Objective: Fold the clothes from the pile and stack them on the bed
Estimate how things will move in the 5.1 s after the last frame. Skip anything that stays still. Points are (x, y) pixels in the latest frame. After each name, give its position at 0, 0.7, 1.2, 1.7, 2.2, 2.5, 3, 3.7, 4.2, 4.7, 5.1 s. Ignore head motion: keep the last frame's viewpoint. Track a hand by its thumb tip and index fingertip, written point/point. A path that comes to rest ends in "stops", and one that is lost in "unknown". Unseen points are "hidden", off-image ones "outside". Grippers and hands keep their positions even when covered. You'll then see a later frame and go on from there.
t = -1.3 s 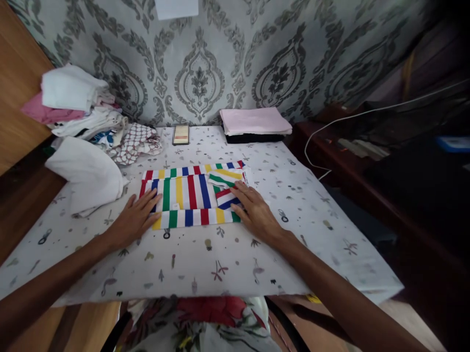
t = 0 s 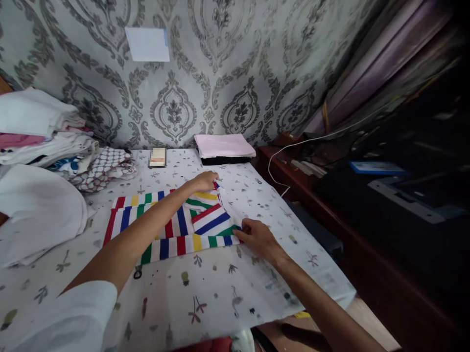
multicolored striped shirt: (176, 222) (135, 225) (104, 225) (94, 228) (129, 230) (134, 233) (112, 236) (153, 230) (205, 172) (225, 144) (225, 142)
left hand: (213, 187)/(219, 182) (154, 179)/(155, 173) (133, 192)/(129, 189) (126, 196)/(130, 191) (150, 212)/(155, 198) (143, 207)/(146, 195) (135, 203)/(132, 200) (143, 209)/(145, 218) (183, 169)/(182, 155) (216, 137)/(209, 133) (212, 138)/(207, 130)
right hand: (236, 230)/(244, 236) (157, 240)/(166, 240) (120, 259)/(120, 255) (108, 253)/(104, 261) (146, 210)/(155, 194) (167, 203)/(176, 192) (167, 247)/(173, 248) (196, 221)/(196, 220) (232, 179)/(228, 171) (242, 134)/(244, 135) (239, 137)/(242, 136)

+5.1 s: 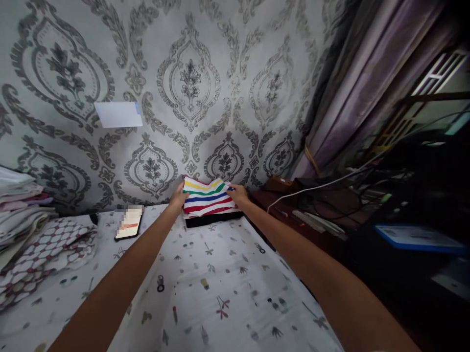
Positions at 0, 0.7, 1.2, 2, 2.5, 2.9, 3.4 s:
multicolored striped shirt: (208, 198) (204, 199) (205, 199) (170, 264) stops
left hand: (193, 194)/(188, 184) (173, 240)/(174, 230) (10, 283)/(33, 272) outside unknown
right hand: (225, 190)/(227, 188) (196, 204)/(196, 196) (209, 209)/(210, 203) outside outside (169, 318)/(187, 285) outside

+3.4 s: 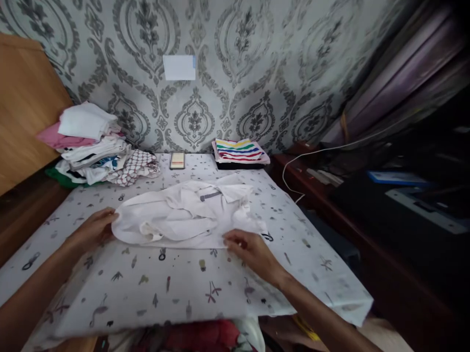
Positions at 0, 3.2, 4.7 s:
white T-shirt with navy trim: (189, 214) (188, 223) (206, 226)
left hand: (126, 215)/(119, 215) (161, 173)/(155, 172) (253, 207)/(251, 201)
right hand: (226, 241)/(222, 241) (229, 150)/(228, 143) (283, 233)/(277, 223)

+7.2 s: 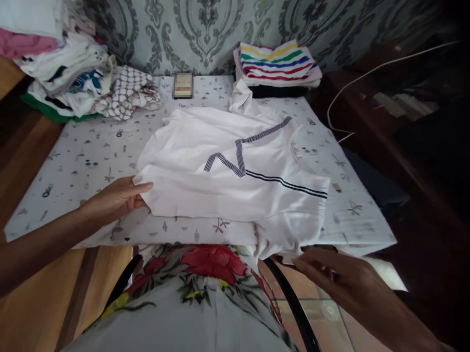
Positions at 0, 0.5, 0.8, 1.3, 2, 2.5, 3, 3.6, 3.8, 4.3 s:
white T-shirt with navy trim: (229, 171) (231, 170) (233, 171) (230, 172) (221, 179) (233, 178) (224, 183) (224, 177) (223, 174) (222, 173)
left hand: (157, 183)/(160, 184) (167, 179)/(161, 184) (163, 186)/(157, 189) (166, 219)/(164, 216) unknown
right hand: (291, 260)/(292, 264) (242, 224)/(236, 214) (185, 216)/(178, 215) (185, 223)/(179, 223) (311, 247)/(340, 240) unknown

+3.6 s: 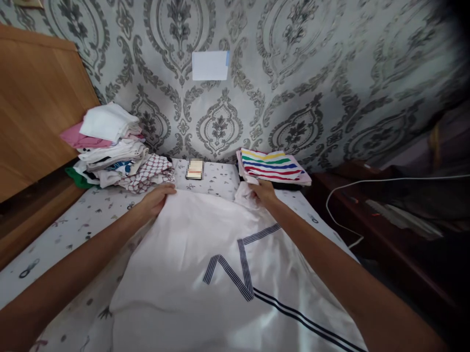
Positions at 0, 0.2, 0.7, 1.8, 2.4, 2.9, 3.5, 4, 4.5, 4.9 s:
white T-shirt with navy trim: (224, 274) (223, 272) (223, 268) (223, 265) (222, 265) (219, 259) (218, 259) (220, 261) stops
left hand: (178, 194)/(174, 188) (180, 197)/(181, 187) (177, 196)/(182, 187) (161, 229)/(160, 229) (187, 192)/(179, 198) (185, 186)/(181, 190) (163, 210)/(166, 209) (178, 244)/(187, 240) (168, 217)/(165, 215) (146, 213)/(151, 210)
right hand: (245, 183)/(248, 185) (263, 171)/(266, 174) (253, 184)/(257, 177) (187, 194)/(181, 193) (187, 191)/(184, 193) (186, 182)/(186, 183) (184, 179)/(181, 177) (184, 187)/(180, 183) stops

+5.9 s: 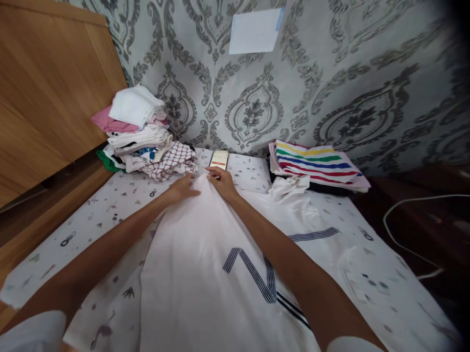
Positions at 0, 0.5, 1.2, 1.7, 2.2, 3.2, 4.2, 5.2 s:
white T-shirt with navy trim: (242, 265) (245, 275) (247, 283) (251, 290) (250, 281) (246, 276) (241, 271) (236, 271)
left hand: (198, 192)/(195, 184) (189, 189)/(188, 188) (173, 210)/(172, 204) (166, 204)/(170, 195) (178, 226)/(180, 208) (231, 213)/(233, 202) (294, 218)/(297, 212) (319, 241)/(323, 229)
right hand: (208, 176)/(204, 170) (202, 185)/(197, 183) (155, 252)/(148, 247) outside (192, 351)/(176, 337) (250, 204)/(242, 198) (323, 217)/(320, 214) (347, 234)/(352, 234)

